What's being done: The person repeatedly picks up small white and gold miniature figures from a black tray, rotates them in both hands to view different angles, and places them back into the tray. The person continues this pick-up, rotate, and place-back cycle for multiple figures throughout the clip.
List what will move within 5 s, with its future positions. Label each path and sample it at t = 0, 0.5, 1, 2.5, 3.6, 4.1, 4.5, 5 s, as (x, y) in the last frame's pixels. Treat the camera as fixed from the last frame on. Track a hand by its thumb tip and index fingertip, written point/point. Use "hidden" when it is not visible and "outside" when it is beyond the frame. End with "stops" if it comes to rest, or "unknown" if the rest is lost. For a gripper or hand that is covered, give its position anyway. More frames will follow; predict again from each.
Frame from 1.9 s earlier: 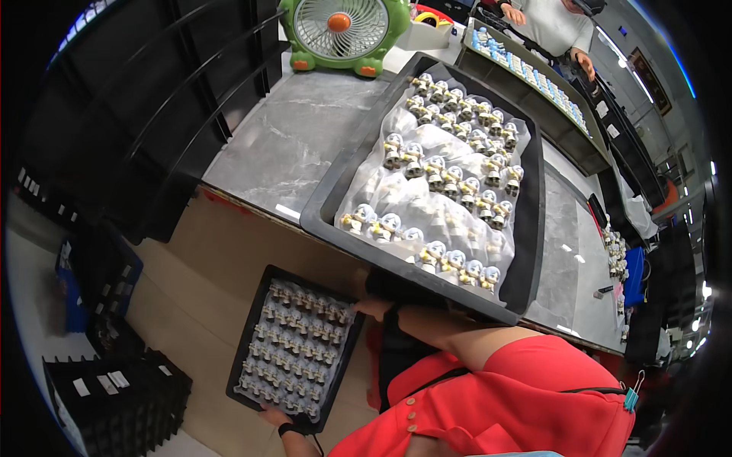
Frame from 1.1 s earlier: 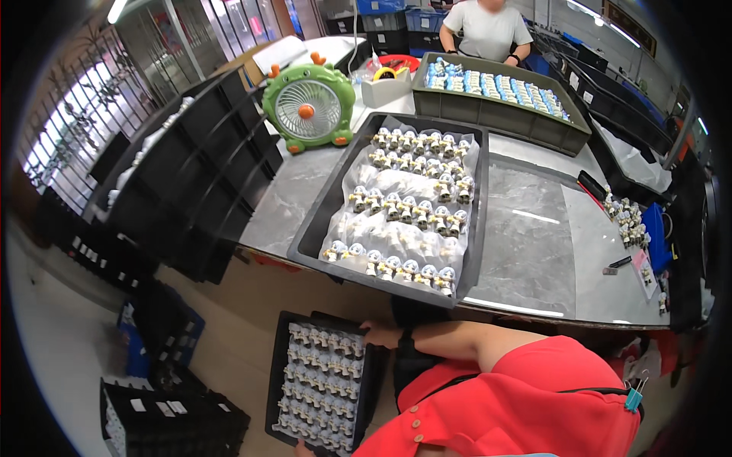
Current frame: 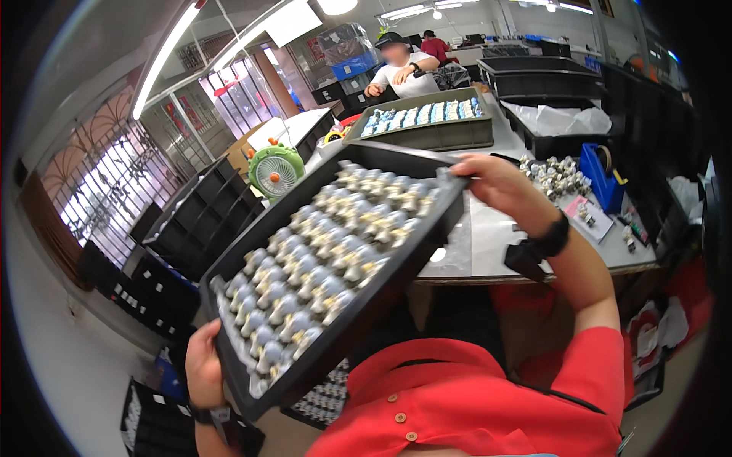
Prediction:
black tray of figures: (332, 265) (432, 253) (424, 240) (429, 224) stops
white and gold miniature figure: hidden hidden (367, 230) (378, 232) (369, 182) stops
left hand: (220, 324)/(237, 306) (346, 281)/(356, 276) (388, 289)/(406, 293) (361, 182)/(366, 179) (372, 184)/(382, 181) (367, 185)/(385, 186) (361, 181)/(384, 182) (364, 180)/(384, 179)
right hand: (456, 166)/(453, 161) (532, 163)/(536, 162) (467, 143)/(467, 148) (386, 252)/(381, 234) (383, 207)/(374, 164) (384, 208)/(369, 165) (379, 210)/(370, 161) (382, 209)/(378, 161)

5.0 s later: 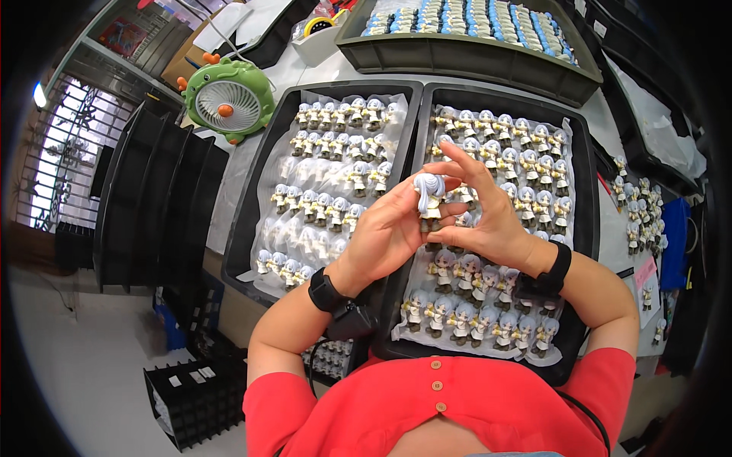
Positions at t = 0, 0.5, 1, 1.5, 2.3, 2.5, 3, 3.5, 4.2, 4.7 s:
white and gold miniature figure: (429, 201) (428, 200) (430, 200) (431, 205) (302, 147) (323, 160) (340, 173) stops
white and gold miniature figure: hidden hidden hidden hidden (431, 226) (431, 226) (431, 226) (431, 226) (436, 197) (431, 193)
left hand: (412, 182)/(443, 166) (414, 185)/(438, 160) (434, 207)/(412, 151) (440, 219)/(427, 157) (322, 137)/(317, 113) (336, 156)/(333, 142) (349, 173)/(345, 154) (341, 157)/(334, 139) (418, 191)/(414, 158) (432, 191)/(428, 159)
right hand: (437, 236)/(445, 142) (440, 230)/(443, 148) (437, 228)/(439, 159) (454, 205)/(437, 176) (462, 191)/(451, 167) (460, 190)/(450, 169) (462, 185)/(452, 171) (445, 233)/(440, 201) (440, 223)/(439, 176) (441, 225)/(436, 164)

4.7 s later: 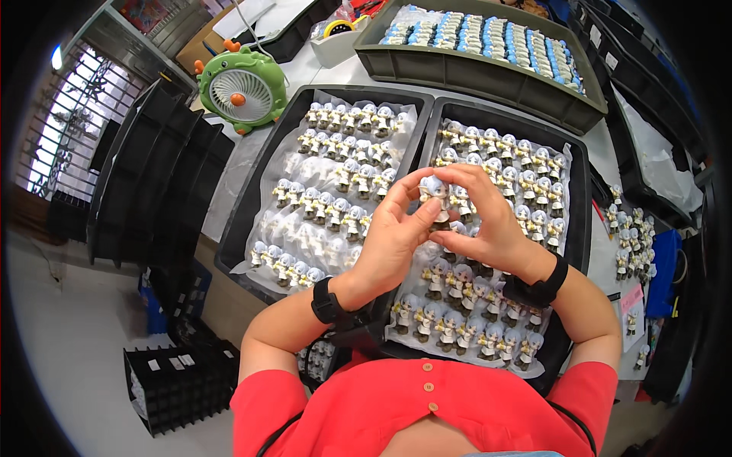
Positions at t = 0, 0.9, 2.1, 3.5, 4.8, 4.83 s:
white and gold miniature figure: (433, 201) (426, 211) (327, 157) (328, 169) stops
white and gold miniature figure: hidden hidden hidden (454, 241) (440, 209) (441, 209)
left hand: (434, 198)/(433, 169) (397, 179)/(447, 182) (336, 158)/(329, 137) (439, 225)/(444, 190) (423, 205)/(438, 189) (422, 204)/(437, 189)
right hand: (440, 233)/(441, 173) (436, 244)/(439, 165) (455, 199)/(450, 182) (459, 255)/(452, 229) (457, 221)/(445, 187) (457, 220)/(445, 186)

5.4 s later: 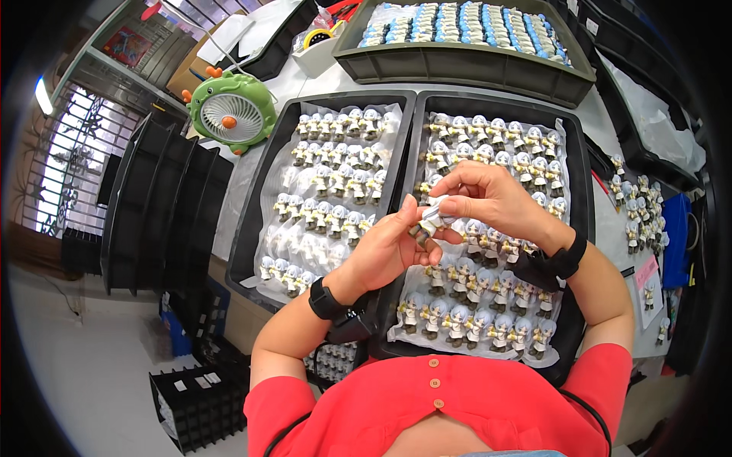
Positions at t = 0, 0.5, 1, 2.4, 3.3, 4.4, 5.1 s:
white and gold miniature figure: (430, 219) (429, 215) (429, 211) (306, 175) hidden (307, 176) (307, 176)
white and gold miniature figure: (474, 235) (474, 235) (474, 235) (474, 235) (451, 222) (435, 203) (427, 204)
left hand: (412, 198)/(449, 208) (413, 202)/(445, 198) (418, 205)/(441, 195) (313, 177)/(304, 168) (413, 214)/(409, 172) (433, 219)/(421, 171) (423, 208)/(419, 170)
right hand: (445, 203)/(435, 196) (448, 190)/(433, 187) (446, 203)/(432, 182) (447, 209)/(438, 192) (463, 235)/(446, 206) (436, 238)/(422, 160) (430, 241)/(425, 159)

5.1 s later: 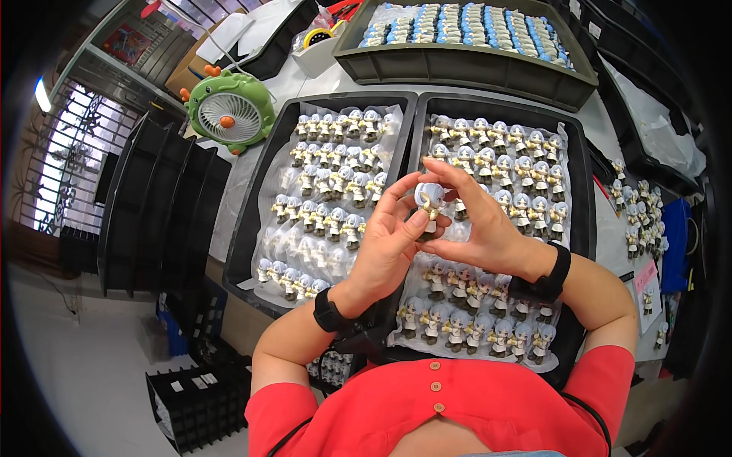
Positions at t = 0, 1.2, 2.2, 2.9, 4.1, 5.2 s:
left hand: (425, 213)/(420, 174) (423, 218)/(416, 172) (415, 208)/(418, 176) (413, 207)/(418, 176) (414, 208)/(419, 177) (400, 200)/(413, 170)
right hand: (431, 246)/(427, 163) (432, 241)/(424, 174) (434, 246)/(424, 178) (434, 246)/(424, 178) (436, 248)/(424, 180) (436, 245)/(429, 168)

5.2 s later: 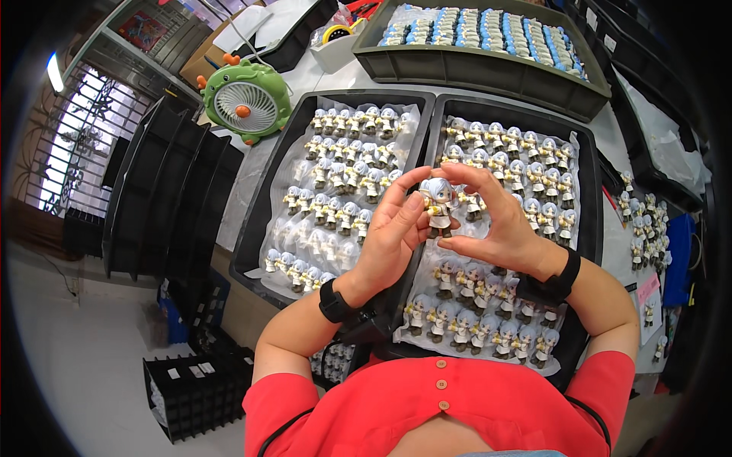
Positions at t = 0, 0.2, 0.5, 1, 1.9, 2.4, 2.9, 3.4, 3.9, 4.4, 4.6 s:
white and gold miniature figure: (437, 206) (437, 205) (437, 202) (437, 206) (446, 209) (444, 210) (443, 210) (443, 210) (441, 211) (348, 173) (288, 160)
left hand: (416, 196)/(428, 169) (417, 196)/(429, 169) (411, 192)/(426, 168) (423, 197)/(429, 171) (429, 200)/(439, 181) (433, 205)/(435, 181) (433, 207)/(434, 181) (434, 205)/(435, 180) (449, 218)/(443, 180) (356, 181)/(353, 151) (299, 161)/(292, 149)
right hand: (448, 243)/(446, 166) (449, 242)/(447, 166) (449, 241)/(447, 161) (448, 245)/(447, 165) (446, 243)/(445, 168) (445, 245)/(440, 176) (444, 245)/(439, 177) (444, 245)/(439, 178) (447, 243)/(440, 180) (456, 229)/(455, 158) (451, 229)/(449, 162)

